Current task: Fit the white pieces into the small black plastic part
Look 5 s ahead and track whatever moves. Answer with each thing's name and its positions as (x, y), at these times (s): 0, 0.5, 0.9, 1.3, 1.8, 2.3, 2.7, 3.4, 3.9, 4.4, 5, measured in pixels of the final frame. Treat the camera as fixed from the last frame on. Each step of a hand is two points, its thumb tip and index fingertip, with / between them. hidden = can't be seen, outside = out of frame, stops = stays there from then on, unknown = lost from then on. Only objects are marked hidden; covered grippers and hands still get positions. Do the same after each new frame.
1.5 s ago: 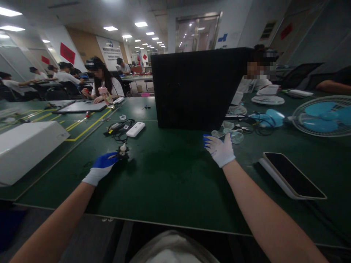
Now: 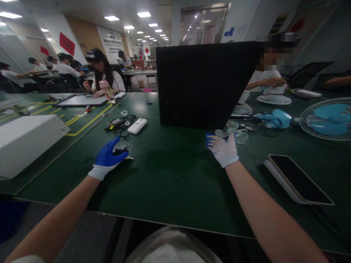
small black plastic housing: (120, 153) (130, 148) (150, 145) (190, 155) (171, 144) (186, 149) (179, 154) (180, 156) (182, 151) (179, 155) (180, 153)
white plastic gear with shaft: (129, 158) (135, 152) (150, 154) (171, 158) (203, 164) stops
left hand: (126, 152)/(119, 137) (134, 145)/(132, 138) (157, 150)/(156, 139) (195, 162)/(194, 148) (170, 137)/(172, 137) (179, 144)/(183, 142) (174, 158)/(178, 156) (176, 159)/(178, 161) (179, 161)/(182, 155) (174, 152)/(175, 154) (172, 156)/(174, 155)
right hand: (234, 133)/(212, 133) (231, 133)/(210, 133) (231, 132)/(211, 134) (232, 131)/(210, 135) (210, 136)/(200, 139) (183, 154)/(183, 144) (186, 157)/(174, 148) (187, 159)/(179, 147) (181, 156)/(185, 138) (183, 163)/(182, 159) (185, 159)/(187, 160)

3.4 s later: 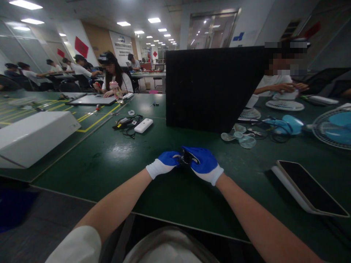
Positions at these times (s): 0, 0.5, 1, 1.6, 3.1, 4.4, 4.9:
left hand: (180, 160)/(182, 162) (184, 161)/(187, 156) (178, 153)/(179, 154) (176, 157)/(179, 155) (180, 158)/(183, 159) (178, 155)/(182, 155) (176, 152)/(178, 152)
right hand: (191, 159)/(184, 148) (185, 156)/(190, 139) (187, 164)/(186, 160) (190, 160)/(192, 161) (190, 155)/(188, 150) (207, 145)/(204, 144) (207, 167)/(204, 166)

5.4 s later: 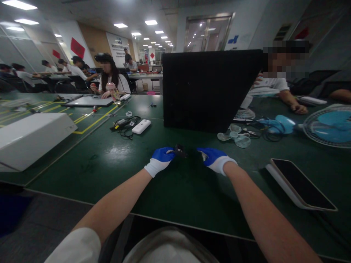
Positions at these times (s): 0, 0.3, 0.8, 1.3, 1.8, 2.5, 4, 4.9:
small black plastic housing: (179, 152) (179, 152) (181, 153) (184, 157) (184, 161) (182, 155) (157, 149) (124, 147)
white plastic gear with shaft: (203, 156) (202, 156) (204, 153) (195, 151) (187, 156) (185, 149) (159, 143) (126, 150)
left hand: (173, 154)/(175, 153) (174, 154)/(176, 153) (174, 155)/(177, 154) (176, 158)/(179, 157) (178, 160)/(180, 163) (176, 156)/(177, 157) (153, 150)/(154, 148) (116, 147)/(118, 142)
right hand: (205, 160)/(198, 149) (205, 159)/(197, 150) (205, 155)/(204, 155) (197, 149)/(192, 147) (190, 151)/(186, 151) (216, 139)/(206, 145) (217, 139)/(207, 145) (218, 137)/(207, 144)

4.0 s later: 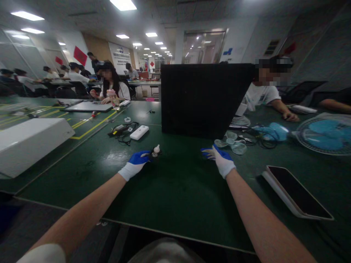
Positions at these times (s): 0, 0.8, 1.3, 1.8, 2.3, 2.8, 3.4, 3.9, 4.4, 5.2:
small black plastic housing: (155, 155) (121, 153) (123, 156) (127, 155) (131, 154) (171, 152) (189, 156) (173, 148) (193, 153) (167, 153)
white plastic gear with shaft: (157, 149) (123, 156) (120, 163) hidden hidden hidden hidden (177, 166) stops
small white gear disc: hidden hidden hidden hidden (141, 155) (141, 155) (141, 155) (141, 155) (156, 160) (182, 167)
left hand: (150, 156)/(152, 154) (113, 153)/(116, 148) (117, 157)/(119, 152) unknown
right hand: (213, 145)/(204, 152) (215, 144)/(204, 150) (213, 144)/(203, 151) (211, 145)/(204, 151) (212, 144)/(203, 151) (212, 144)/(203, 151) (210, 145)/(202, 152) (197, 154)/(198, 148) (187, 159)/(192, 142) (182, 167)/(180, 160)

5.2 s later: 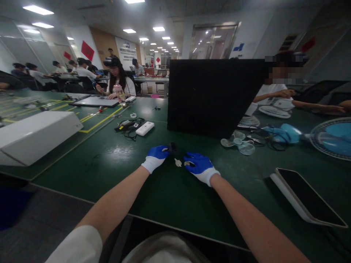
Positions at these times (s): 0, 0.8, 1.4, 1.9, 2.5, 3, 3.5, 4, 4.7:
small black plastic housing: (172, 150) (179, 156) (183, 161) (178, 154) (175, 150) (178, 153) (180, 156) stops
white plastic gear with shaft: (178, 163) (178, 163) (178, 163) (178, 163) (187, 166) (196, 155) (194, 160) (201, 164) (199, 155)
small white gear disc: (187, 164) (191, 156) hidden hidden hidden hidden hidden hidden hidden
left hand: (167, 151)/(169, 150) (172, 157)/(174, 156) (177, 162)/(181, 162) (173, 154)/(176, 154) (170, 151)/(172, 151) (172, 155)/(175, 154) (174, 157)/(176, 157) (174, 157)/(176, 157) (176, 159)/(178, 159)
right hand: (187, 165)/(185, 158) (191, 157)/(191, 154) (188, 160)/(190, 162) (196, 155)/(192, 151) (186, 170)/(182, 159) (194, 156)/(191, 152) (196, 159)/(200, 164) (197, 158)/(203, 161) (198, 155)/(197, 153)

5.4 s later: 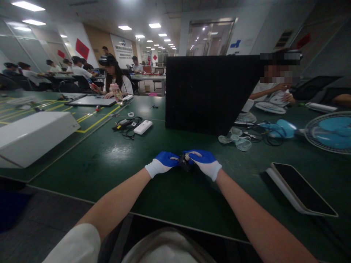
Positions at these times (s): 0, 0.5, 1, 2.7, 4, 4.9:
small black plastic housing: (184, 162) (184, 159) (182, 158) hidden (144, 153) (186, 152)
white plastic gear with shaft: (187, 157) (186, 155) (186, 153) hidden (148, 156) hidden
right hand: (190, 154)/(186, 153) (191, 154)/(189, 154) (226, 137)/(210, 143) (225, 140)/(214, 140) (220, 140)/(210, 141) (220, 140)/(210, 141)

